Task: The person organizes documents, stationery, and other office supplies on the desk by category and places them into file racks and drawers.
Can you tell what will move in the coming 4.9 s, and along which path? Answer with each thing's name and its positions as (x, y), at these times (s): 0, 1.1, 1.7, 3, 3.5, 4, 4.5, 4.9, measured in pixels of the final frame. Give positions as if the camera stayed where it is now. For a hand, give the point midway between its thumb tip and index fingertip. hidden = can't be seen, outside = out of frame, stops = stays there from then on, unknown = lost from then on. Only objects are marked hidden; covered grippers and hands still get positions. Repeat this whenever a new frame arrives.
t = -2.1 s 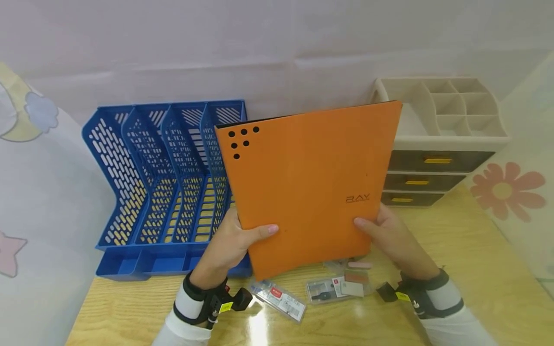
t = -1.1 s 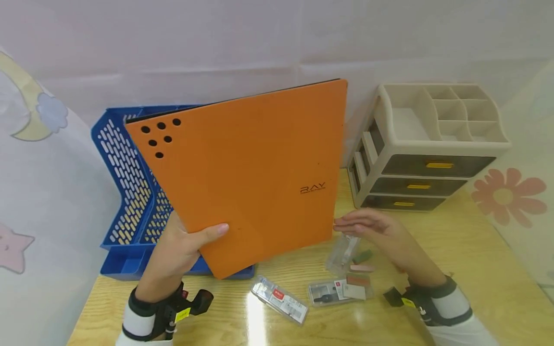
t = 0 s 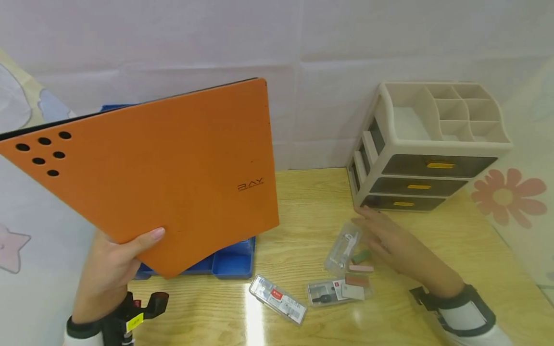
orange folder: (164, 171) (114, 164) (99, 162) (122, 143) (125, 140) (136, 134) (149, 129) (150, 127)
left hand: (158, 208) (107, 205) (95, 207) (140, 181) (145, 179) (158, 173) (169, 168) (169, 167)

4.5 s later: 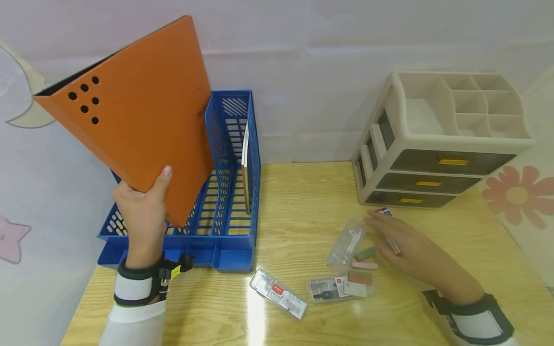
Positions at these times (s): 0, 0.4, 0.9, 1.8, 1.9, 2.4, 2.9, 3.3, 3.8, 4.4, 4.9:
orange folder: (145, 120) (147, 117) (143, 116) (163, 142) (166, 146) (173, 152) (178, 155) (187, 156) stops
left hand: (167, 161) (167, 160) (167, 161) (187, 188) (189, 191) (196, 200) (197, 200) (200, 196) (206, 199) (200, 196) (169, 201)
right hand: (379, 235) (379, 234) (377, 234) (378, 234) (379, 234) (380, 232) (381, 233) (382, 232) (382, 232) (386, 230) (397, 223)

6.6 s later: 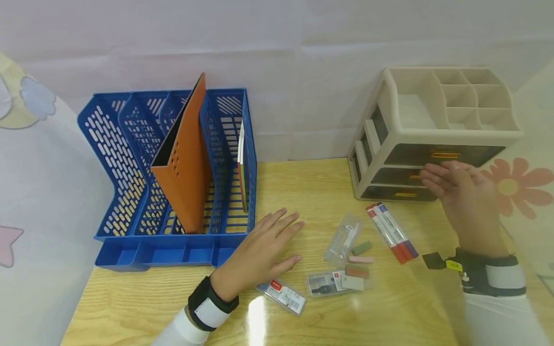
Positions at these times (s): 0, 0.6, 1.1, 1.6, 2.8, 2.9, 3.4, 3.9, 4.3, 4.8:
translucent gray drawer with yellow handle: (443, 153) (443, 153) (447, 158) hidden (461, 180) stops
blue-capped white marker: (398, 231) (398, 231) (398, 231) (398, 231) (398, 231) (398, 231) (398, 231) (398, 231) (395, 224) (389, 224)
left hand: (309, 242) (308, 249) (310, 250) (316, 251) (316, 252) (316, 251) (317, 247) (325, 242) stops
right hand: (455, 166) (462, 155) (469, 166) unknown

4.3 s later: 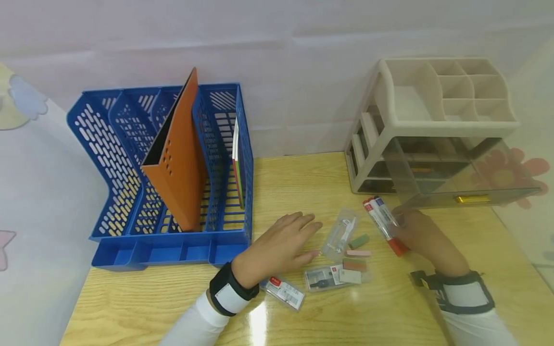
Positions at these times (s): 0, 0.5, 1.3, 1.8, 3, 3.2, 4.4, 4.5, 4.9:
blue-capped white marker: (391, 219) (386, 219) (378, 218) (376, 228) (443, 157) (436, 154) (410, 166) (408, 165) (398, 161)
left hand: (326, 240) (323, 239) (326, 234) (340, 241) (400, 203) (419, 197) stops
right hand: (398, 221) (391, 225) (382, 223) (380, 229) (458, 158) (451, 155) (413, 162) (411, 163) (408, 167)

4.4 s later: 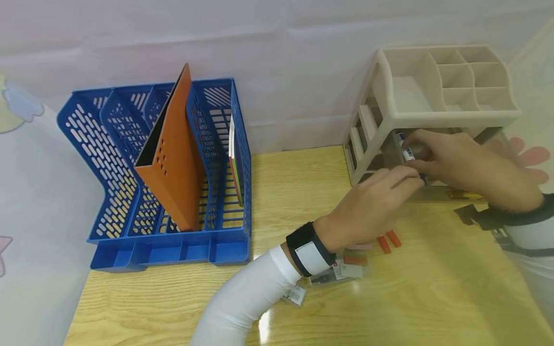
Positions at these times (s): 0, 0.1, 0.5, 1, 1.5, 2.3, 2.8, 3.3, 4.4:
blue-capped white marker: (410, 160) (408, 158) (398, 155) (397, 164) stops
red-capped white marker: (392, 235) (392, 235) (392, 235) (392, 235) (392, 235) (392, 235) (384, 216) (381, 217) (404, 222)
left hand: (420, 187) (419, 187) (419, 187) (416, 189) (380, 188) (349, 208) (346, 224) (349, 230) (359, 222)
right hand: (413, 154) (410, 156) (408, 160) (418, 149) (452, 160) (406, 246) (393, 227) (389, 222) (415, 235)

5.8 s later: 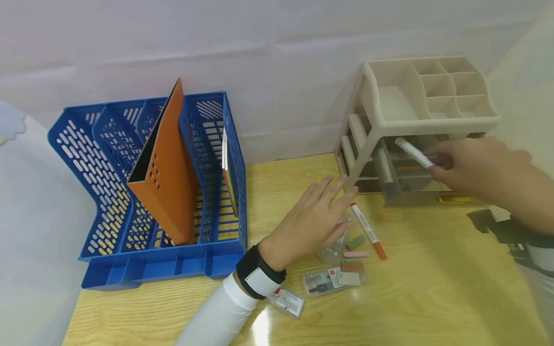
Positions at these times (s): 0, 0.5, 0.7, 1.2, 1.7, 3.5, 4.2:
red-capped white marker: (420, 158) (402, 165) (398, 165) stops
left hand: (361, 207) (369, 214) (371, 214) (367, 220) (353, 222) (344, 228) (341, 229)
right hand: (438, 164) (411, 165) (405, 166) (402, 165) (413, 167) (371, 227) (367, 221)

